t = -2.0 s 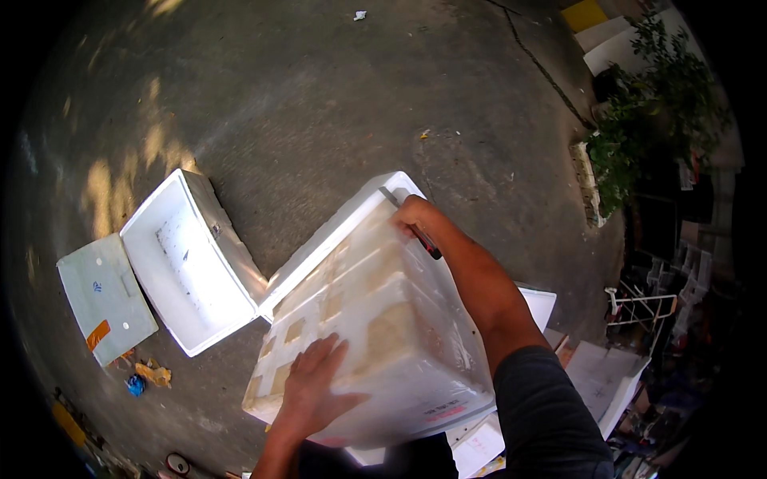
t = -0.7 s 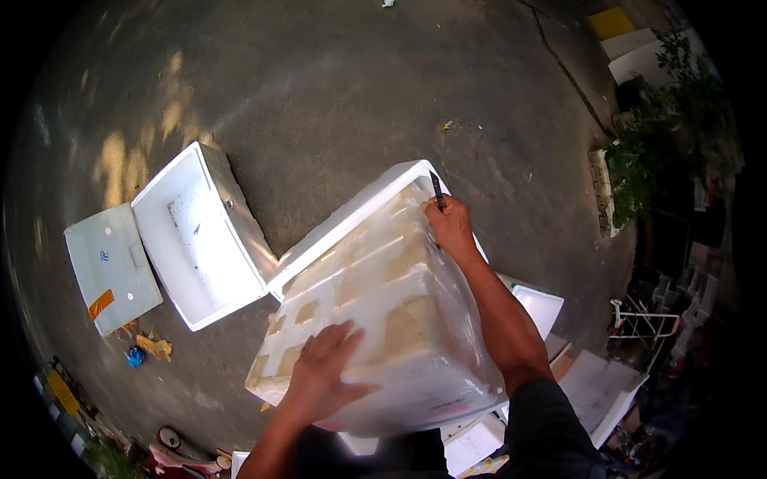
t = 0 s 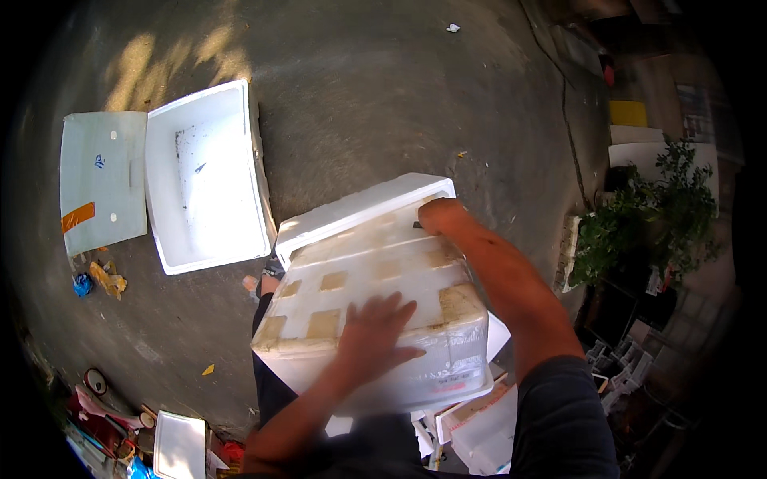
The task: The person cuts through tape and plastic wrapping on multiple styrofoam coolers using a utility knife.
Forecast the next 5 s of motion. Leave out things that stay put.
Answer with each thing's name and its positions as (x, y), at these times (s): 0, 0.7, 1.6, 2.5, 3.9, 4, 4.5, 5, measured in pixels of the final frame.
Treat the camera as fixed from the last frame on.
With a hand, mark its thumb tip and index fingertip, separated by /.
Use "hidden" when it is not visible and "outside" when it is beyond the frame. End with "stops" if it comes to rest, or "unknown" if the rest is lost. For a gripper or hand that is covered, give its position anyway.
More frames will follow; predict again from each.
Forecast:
red and black utility knife: (422, 224) (479, 221) (547, 265) (441, 374) (437, 384) (439, 379) (443, 371) (444, 362)
taped styrofoam cooler with red print: (374, 311) (375, 308) (386, 313) (434, 304) (427, 286) (427, 288) (419, 286) (433, 279)
crumpled strip of packing tape: hidden (450, 216) (527, 241) hidden hidden hidden hidden hidden
left hand: (414, 352)/(409, 305) (416, 349)/(408, 304) (404, 343)/(397, 298) (445, 239)/(425, 214) (376, 285)/(348, 252) (379, 287)/(351, 253) (396, 292)/(373, 258) (381, 291)/(372, 251)
right hand: (433, 226)/(434, 223) (457, 215)/(471, 215) (544, 249)/(544, 254) (425, 377)/(428, 377) (444, 370)/(442, 368) (447, 367)/(445, 364) (456, 358)/(449, 352) (455, 350)/(451, 344)

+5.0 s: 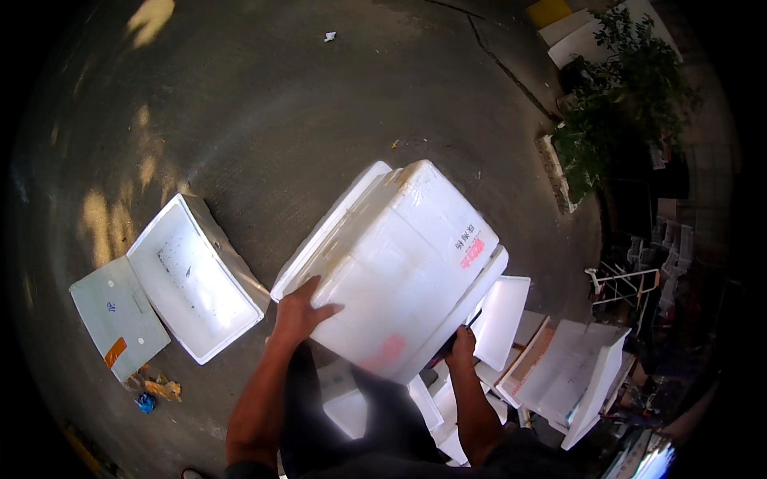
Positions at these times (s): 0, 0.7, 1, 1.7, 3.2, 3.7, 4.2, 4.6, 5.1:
red and black utility knife: (453, 341) (473, 298) (443, 342) (376, 366) (506, 236) (501, 237) (508, 236) (494, 236) (486, 248)
taped styrofoam cooler with red print: (401, 273) (452, 190) (448, 181) (456, 182) (438, 202) (433, 201) (438, 203) (436, 196) (451, 180)
crumpled strip of packing tape: hidden (480, 267) (444, 316) (368, 341) (301, 291) (327, 290) (302, 272) (284, 257) (269, 358)
left hand: (335, 308)/(316, 279) (395, 194)/(373, 191) (388, 188)/(358, 181) (377, 346)/(379, 355) (302, 295)/(295, 299) (323, 302)/(321, 302) (305, 278)/(304, 276) (282, 252)/(284, 248) (270, 360)/(276, 353)
right hand: (458, 326)/(453, 322) (475, 282)/(477, 283) (444, 327)/(445, 331) (374, 360)/(369, 356) (495, 239)/(501, 241) (487, 238)/(494, 241) (494, 237)/(500, 240) (482, 238)/(488, 237) (473, 231)/(480, 239)

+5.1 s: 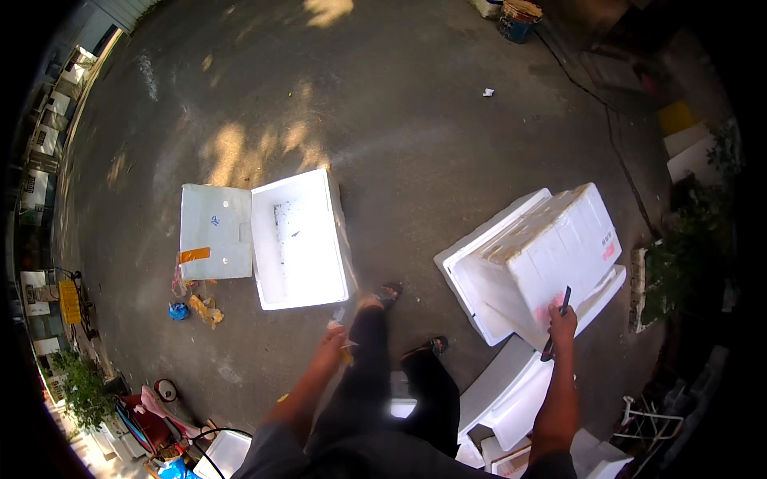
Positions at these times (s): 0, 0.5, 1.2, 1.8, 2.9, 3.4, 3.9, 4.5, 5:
red and black utility knife: (557, 323) (499, 394) (496, 347) hidden outside outside outside (505, 379) (522, 371)
crumpled strip of packing tape: (340, 333) (315, 333) (301, 327) hidden hidden hidden hidden hidden hidden
cut styrofoam lid panel: outside outside outside outside outside (561, 469) (495, 427) (504, 352) (519, 341)
left hand: (341, 334)/(348, 332) (352, 342)/(351, 337) (282, 323)/(275, 317) (329, 245)/(327, 249) (492, 312)/(486, 304) (466, 336)/(462, 327) (473, 359)/(467, 357) (467, 282)/(450, 280) (496, 265)/(471, 264)
right hand: (553, 306)/(555, 314) (495, 379)/(492, 386) (494, 334)/(494, 328) (437, 402)/(429, 402) outside outside (499, 468)/(491, 466) (504, 378)/(484, 377) (518, 367)/(500, 369)

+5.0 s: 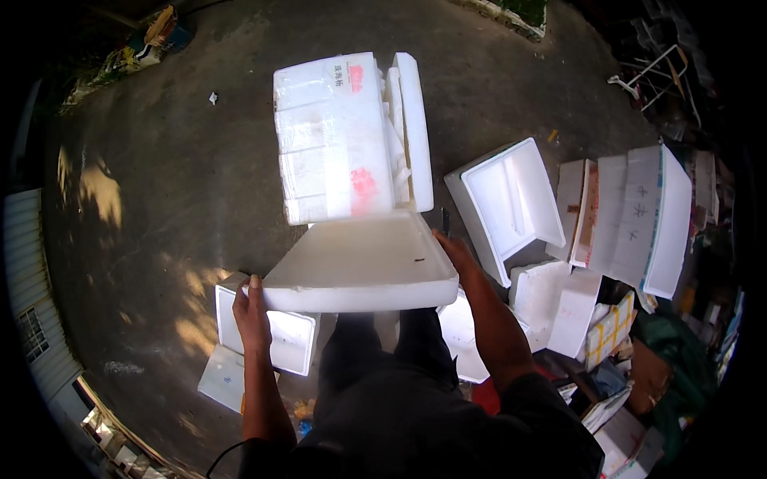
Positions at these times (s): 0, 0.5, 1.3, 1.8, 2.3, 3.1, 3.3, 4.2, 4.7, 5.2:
red and black utility knife: (446, 225) (440, 223) (431, 223) (434, 219) (460, 257) (447, 262) (439, 255) (461, 304) (447, 356) (367, 368)
cut styrofoam lid panel: (357, 263) (363, 260) (359, 264) (363, 253) (365, 248) (364, 238) (365, 235) (381, 225) stops
left hand: (254, 279)/(261, 283) (251, 275)/(257, 276) (248, 284)/(254, 281) (269, 259)/(276, 259) (289, 264)/(290, 270) (310, 239)/(303, 251) (309, 236)/(303, 247) (282, 225)/(267, 245) (354, 168)/(328, 154) (362, 163)/(334, 155)
right hand: (433, 232)/(429, 245) (430, 231)/(426, 241) (420, 237)/(419, 242) (417, 229)/(419, 232) (448, 226)/(441, 240) (437, 229)/(437, 239) (432, 225)/(431, 234) (464, 298)/(460, 299) (449, 344)/(446, 345) (373, 356)/(374, 358)

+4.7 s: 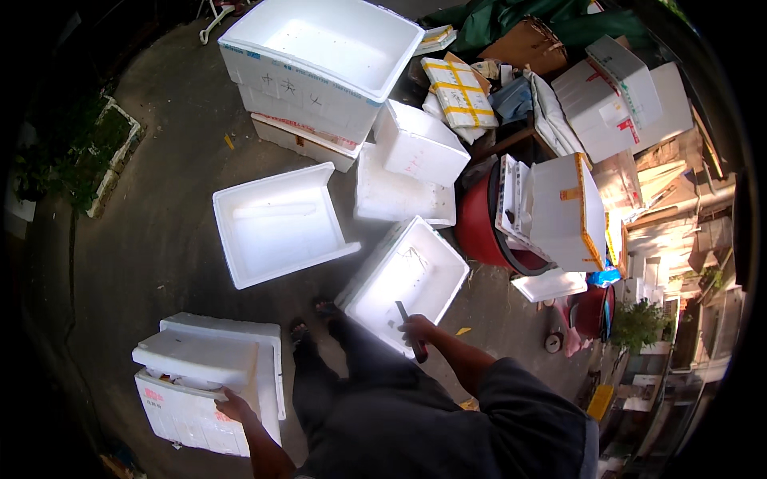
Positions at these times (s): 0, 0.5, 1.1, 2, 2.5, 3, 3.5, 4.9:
red and black utility knife: (412, 333) (416, 389) (434, 368) (499, 232) (518, 227) (502, 251) (466, 305) (253, 333)
large white styrofoam lid with printed tape: (520, 201) (520, 201) (520, 201) (517, 190) (528, 183) (518, 164) (468, 197) (227, 422)
left hand: (225, 389)/(215, 402) (222, 375)/(217, 394) (209, 362)/(201, 370) (284, 355)/(280, 361) (292, 350)/(287, 356) (376, 254)/(375, 256) (405, 240)/(394, 225) (249, 426)/(237, 431)
right hand: (399, 330)/(401, 329) (406, 382)/(409, 380) (424, 361)/(426, 367) (498, 235)/(502, 233) (521, 226)/(521, 226) (507, 254)/(507, 248) (465, 307)/(466, 298) (258, 346)/(249, 332)

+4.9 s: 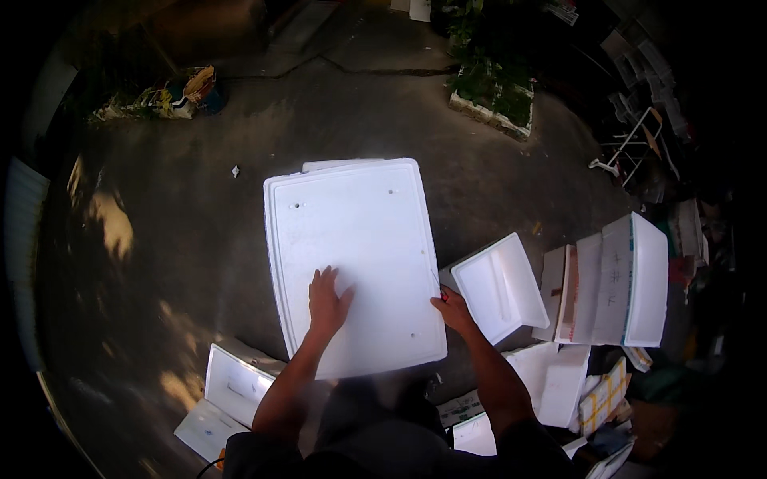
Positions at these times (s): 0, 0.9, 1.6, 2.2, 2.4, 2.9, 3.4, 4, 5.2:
red and black utility knife: (443, 295) (401, 202) (414, 249) (428, 322) (434, 344) (465, 399) (449, 320) (432, 329) (495, 354)
large white styrofoam lid with printed tape: (355, 266) (349, 254) (351, 259) (351, 264) (353, 265) (353, 267) (354, 271) (345, 279) (297, 239)
narrow styrofoam strip: hidden hidden hidden hidden hidden hidden hidden (401, 276) (467, 308)
left hand: (352, 291)/(336, 274) (371, 279)/(345, 258) (374, 277)/(348, 256) (371, 272)/(345, 251) (372, 272)/(346, 250) (370, 273)/(346, 251) (288, 300)/(281, 311) (308, 295)/(320, 304) (358, 236)/(359, 233)
right hand: (434, 301)/(439, 290) (392, 190)/(401, 191) (407, 244)/(412, 241) (420, 321)/(428, 321) (425, 342)/(433, 343) (459, 402)/(463, 400) (435, 324)/(445, 323) (426, 338)/(417, 339) (487, 355)/(484, 355)

